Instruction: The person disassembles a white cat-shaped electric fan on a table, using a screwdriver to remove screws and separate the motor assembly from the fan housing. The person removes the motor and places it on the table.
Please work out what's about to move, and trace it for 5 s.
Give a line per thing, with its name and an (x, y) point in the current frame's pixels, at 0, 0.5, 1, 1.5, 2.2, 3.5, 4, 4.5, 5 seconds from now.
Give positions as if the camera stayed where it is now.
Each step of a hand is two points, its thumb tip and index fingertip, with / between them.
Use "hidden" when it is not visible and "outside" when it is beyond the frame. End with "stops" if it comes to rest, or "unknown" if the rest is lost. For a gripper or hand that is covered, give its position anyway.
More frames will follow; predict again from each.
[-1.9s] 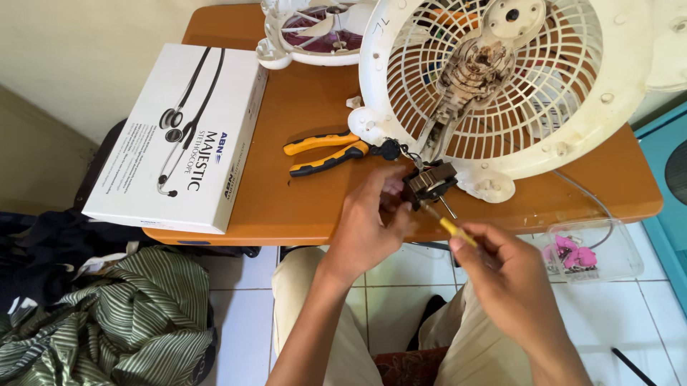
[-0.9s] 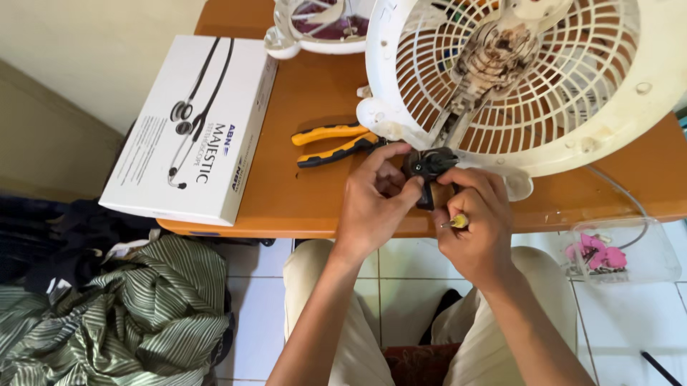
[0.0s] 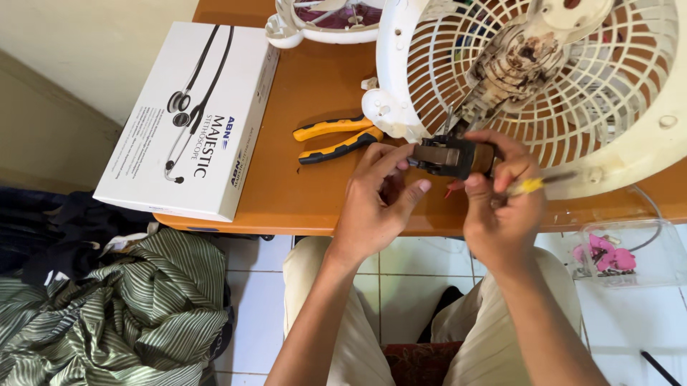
black fan motor: (453, 158) (445, 149) (438, 144) (443, 157) (441, 169) (439, 170) (463, 161) (489, 162) (498, 161)
yellow screwdriver: (529, 186) (555, 132) (558, 101) (549, 142) (505, 196) (433, 146) (532, 154) (512, 224) (490, 224)
white fan housing with grille: (537, 64) (537, 64) (537, 64) (537, 64) (537, 64) (537, 64) (583, 20) (610, 58) (610, 58)
left hand: (426, 185)/(414, 147) (416, 171)/(408, 158) (413, 165)/(409, 156) (411, 170)/(407, 145) (397, 184)/(401, 151) (456, 205)/(404, 150) (438, 197)/(447, 133) (464, 183)/(478, 148) (467, 185)/(484, 146)
right hand: (469, 169)/(498, 177) (473, 141)/(512, 143) (468, 125)/(512, 121) (469, 167)/(509, 159) (463, 205)/(484, 201) (431, 143)/(454, 135) (546, 184)/(541, 153) (524, 249)/(517, 228) (513, 244)/(486, 230)

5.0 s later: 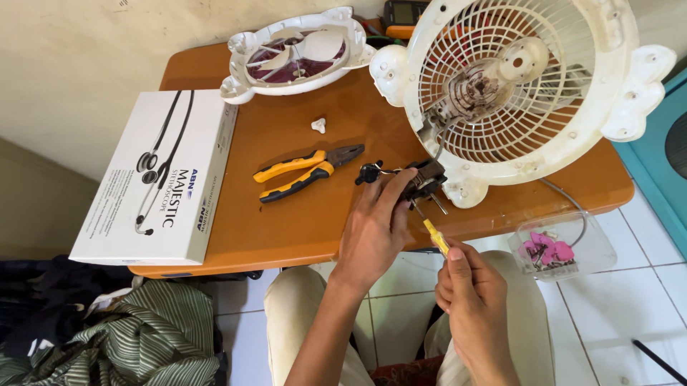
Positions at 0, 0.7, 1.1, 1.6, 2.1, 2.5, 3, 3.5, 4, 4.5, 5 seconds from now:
yellow screwdriver: (436, 236) (435, 238) (434, 235) (433, 233) (429, 230) (435, 233) (442, 245) (439, 240) (438, 235) (443, 234) (439, 250)
right hand: (456, 252)/(435, 241) (456, 251)/(430, 250) (448, 248)/(438, 248) (445, 242)/(427, 244) (430, 239)/(437, 228) (440, 236)/(429, 244) (464, 248)/(445, 235) (439, 250)/(437, 250) (440, 241)/(421, 249) (446, 240)/(449, 225) (449, 254)/(430, 246)

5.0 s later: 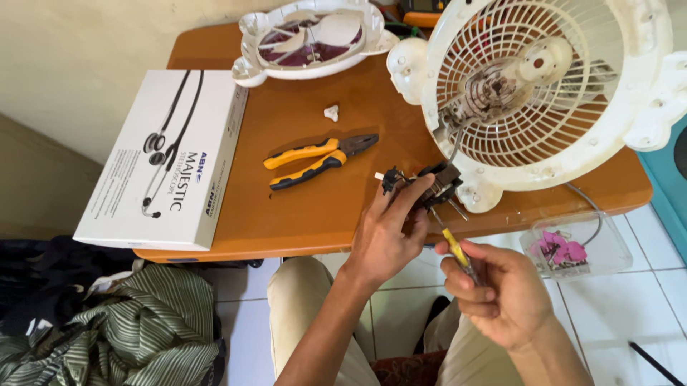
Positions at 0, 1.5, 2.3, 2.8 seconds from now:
yellow screwdriver: (455, 248) (456, 233) (452, 236) (460, 236)
right hand: (466, 252)/(446, 243) (463, 246)/(468, 242) (470, 245)/(473, 229) (480, 254)/(482, 266)

